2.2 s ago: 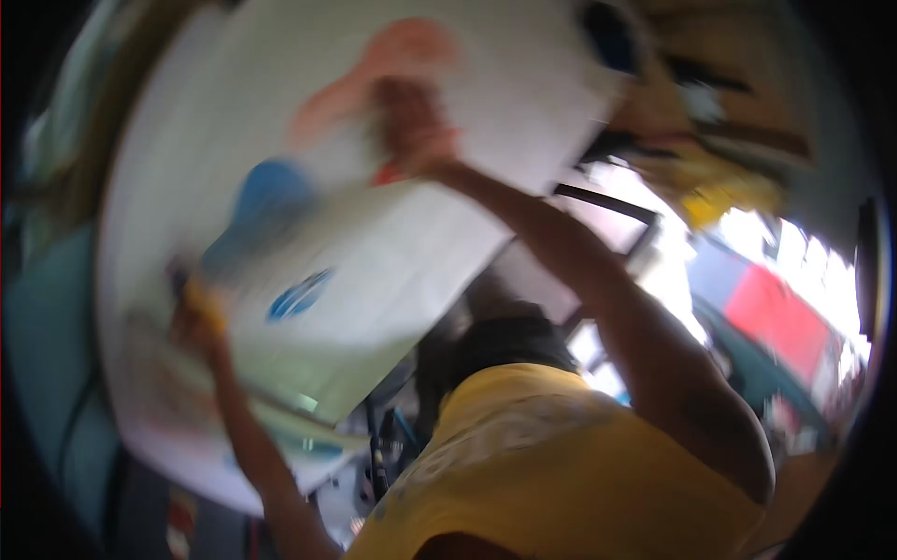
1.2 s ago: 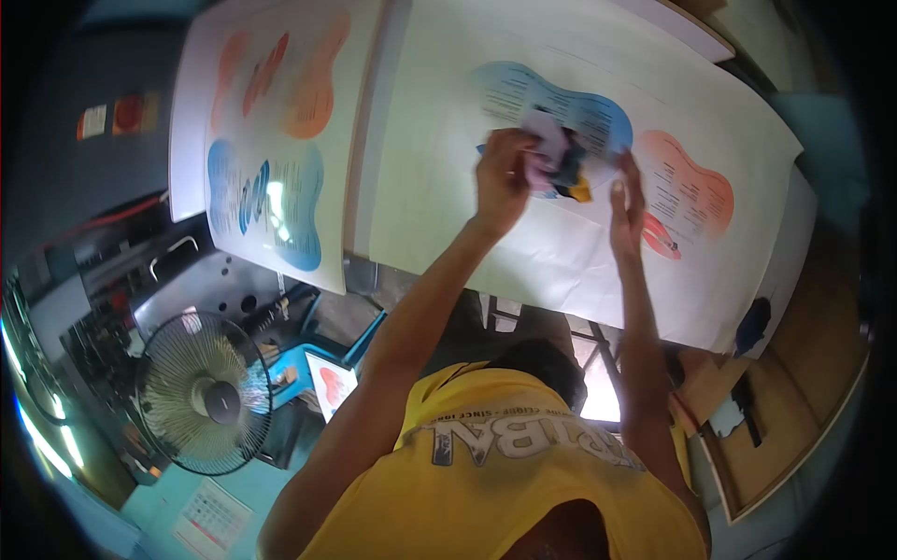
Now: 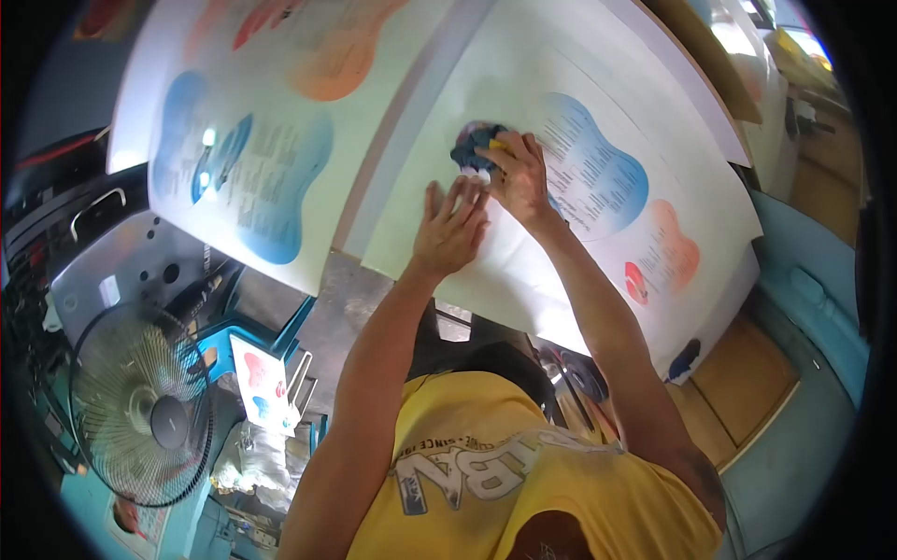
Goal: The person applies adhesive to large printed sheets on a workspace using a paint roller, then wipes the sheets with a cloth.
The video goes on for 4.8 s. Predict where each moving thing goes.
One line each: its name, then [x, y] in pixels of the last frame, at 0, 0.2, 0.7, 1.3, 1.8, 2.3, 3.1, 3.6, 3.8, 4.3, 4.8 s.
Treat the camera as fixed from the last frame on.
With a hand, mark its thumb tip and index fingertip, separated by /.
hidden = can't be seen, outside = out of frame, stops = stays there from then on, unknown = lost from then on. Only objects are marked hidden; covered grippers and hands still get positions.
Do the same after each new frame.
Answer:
multicolored wiping cloth: [479, 147] [528, 75] [473, 143] [501, 128] [676, 280] [563, 175] [707, 267] [522, 133] [539, 61] [546, 53] [606, 143]
printed sheet with blue and orange shapes: [639, 228] [639, 228] [639, 228] [639, 228] [639, 228] [639, 228] [639, 228] [639, 228] [639, 228] [639, 228] [618, 279]
left hand: [484, 224]/[488, 195] [482, 221]/[487, 187] [481, 221]/[486, 187] [485, 221]/[490, 194] [502, 221]/[507, 189] [500, 223]/[500, 184] [502, 224]/[504, 185] [492, 221]/[495, 183] [491, 221]/[495, 184] [491, 219]/[493, 182] [499, 220]/[499, 184]
right hand: [500, 169]/[485, 150] [538, 98]/[526, 78] [489, 169]/[474, 152] [489, 156]/[492, 137] [666, 292]/[676, 277] [549, 199]/[553, 188] [698, 271]/[708, 263] [527, 158]/[522, 131] [544, 87]/[537, 60] [548, 75]/[544, 52] [602, 167]/[603, 143]

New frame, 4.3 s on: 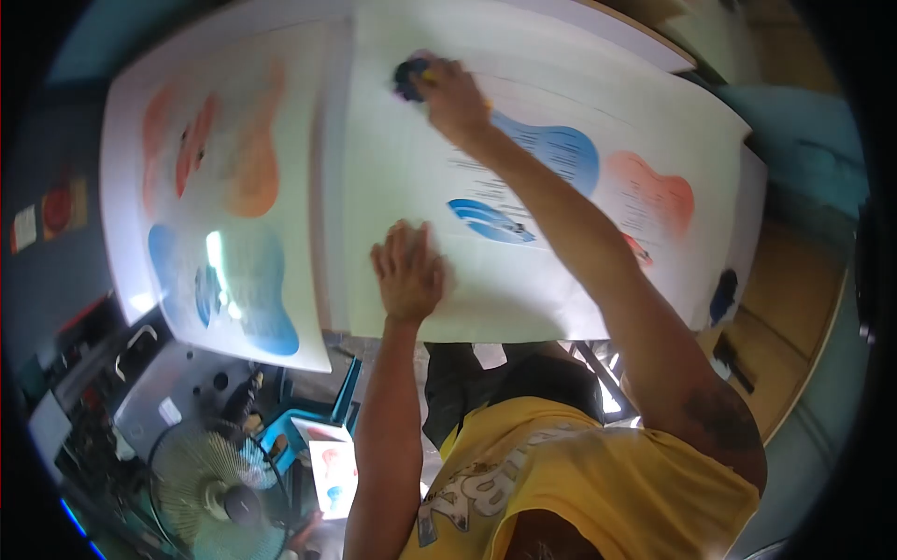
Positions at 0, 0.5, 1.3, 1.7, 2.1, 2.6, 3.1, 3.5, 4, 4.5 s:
multicolored wiping cloth: [416, 78] [520, 131] [636, 359] [665, 341] [672, 213] [521, 125] [486, 156] [490, 146] [514, 271] [395, 105]
printed sheet with blue and orange shapes: [600, 189] [598, 259] [579, 263] [593, 242] [551, 185] [575, 173] stops
left hand: [437, 260]/[422, 227] [444, 259]/[428, 226] [452, 178]/[411, 172] [361, 189]/[356, 201] [353, 212]/[342, 227] [309, 141]/[382, 94] [371, 174]/[460, 114] [363, 239]/[445, 171] [391, 178]/[411, 129] [426, 160]/[412, 130]
right hand: [430, 98]/[415, 79] [528, 157]/[517, 133] [637, 349]/[634, 347] [663, 336]/[673, 335] [666, 205]/[686, 206] [518, 137]/[518, 116] [491, 164]/[500, 152] [484, 154]/[499, 157] [517, 258]/[515, 246] [387, 127]/[383, 108]

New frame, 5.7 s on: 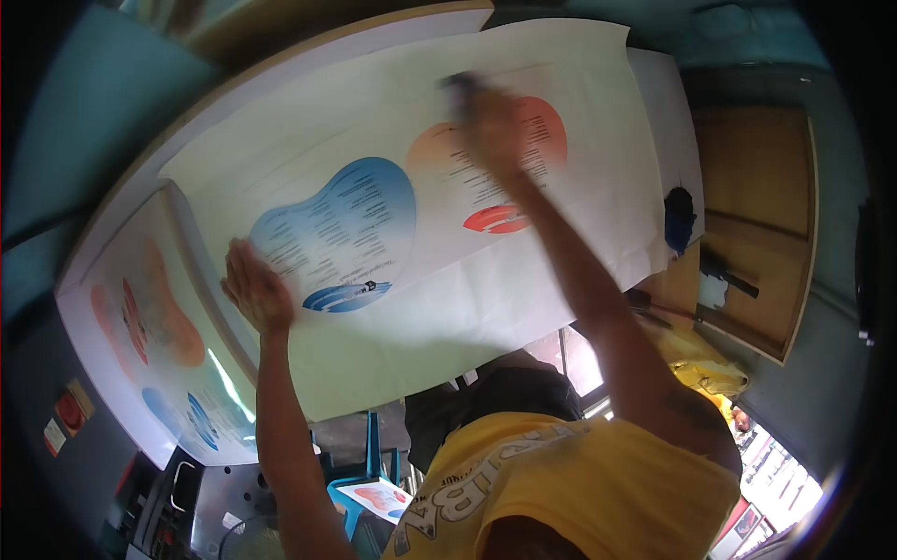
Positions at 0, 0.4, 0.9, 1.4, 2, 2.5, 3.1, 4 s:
multicolored wiping cloth: [465, 95] [441, 121] [574, 122] [559, 268] [506, 256] [571, 292] [755, 350] [669, 475]
printed sheet with blue and orange shapes: [422, 196] [422, 196] [422, 196] [422, 196] [381, 174] [349, 197] [371, 559] [370, 559]
left hand: [269, 266]/[243, 242] [273, 266]/[245, 241] [278, 262]/[245, 240] [274, 262]/[245, 242] [396, 268]/[387, 225] unknown
right hand: [462, 114]/[470, 100] [443, 138]/[436, 117] [571, 131]/[576, 108] [560, 240]/[548, 240] [505, 225]/[479, 221] [589, 265]/[560, 253] [789, 343]/[778, 323] [691, 500]/[688, 476]

